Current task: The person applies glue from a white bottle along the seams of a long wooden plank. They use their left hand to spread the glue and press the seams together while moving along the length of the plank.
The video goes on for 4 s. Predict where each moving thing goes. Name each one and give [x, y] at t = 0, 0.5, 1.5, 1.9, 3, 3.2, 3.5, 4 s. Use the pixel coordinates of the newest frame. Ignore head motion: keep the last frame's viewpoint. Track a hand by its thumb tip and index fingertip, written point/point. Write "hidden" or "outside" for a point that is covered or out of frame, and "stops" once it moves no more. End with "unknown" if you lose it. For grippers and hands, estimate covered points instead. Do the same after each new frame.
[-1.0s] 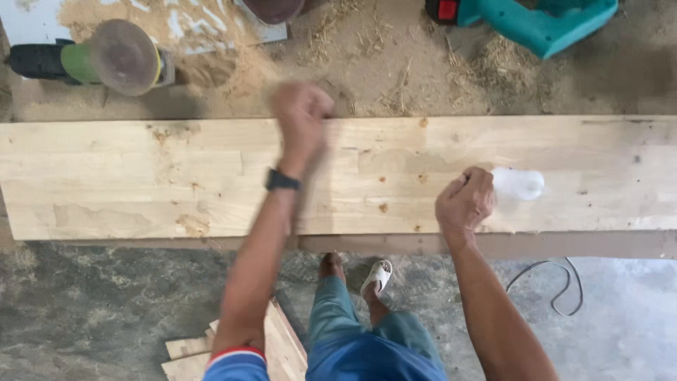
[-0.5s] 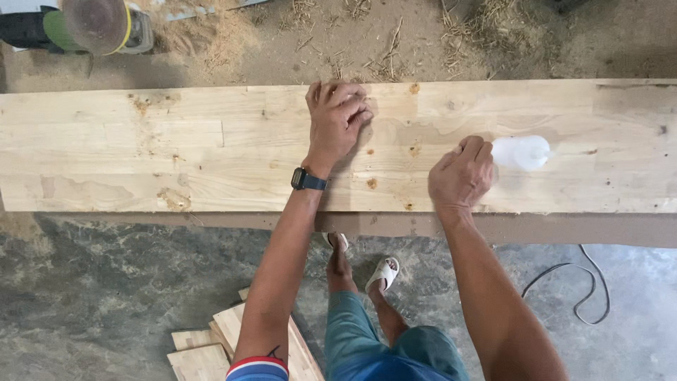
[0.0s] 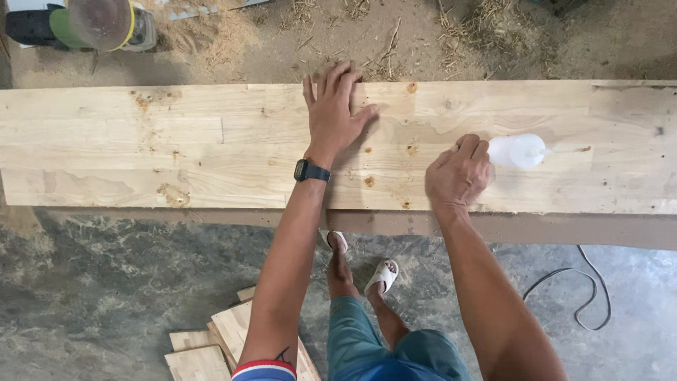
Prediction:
white plastic glue bottle: [517, 151] [517, 151] [517, 151] [524, 150] [410, 162] [410, 162] [411, 163] [521, 136]
left hand: [380, 108]/[362, 73] [360, 92]/[363, 82] [301, 149]/[278, 122] [303, 147]/[280, 120] stops
right hand: [454, 151]/[459, 147] [452, 153]/[460, 148] [465, 171]/[457, 170] [493, 150]/[539, 149] [398, 175]/[425, 176] [399, 176]/[424, 177] [400, 174]/[422, 174] [490, 134]/[538, 126]

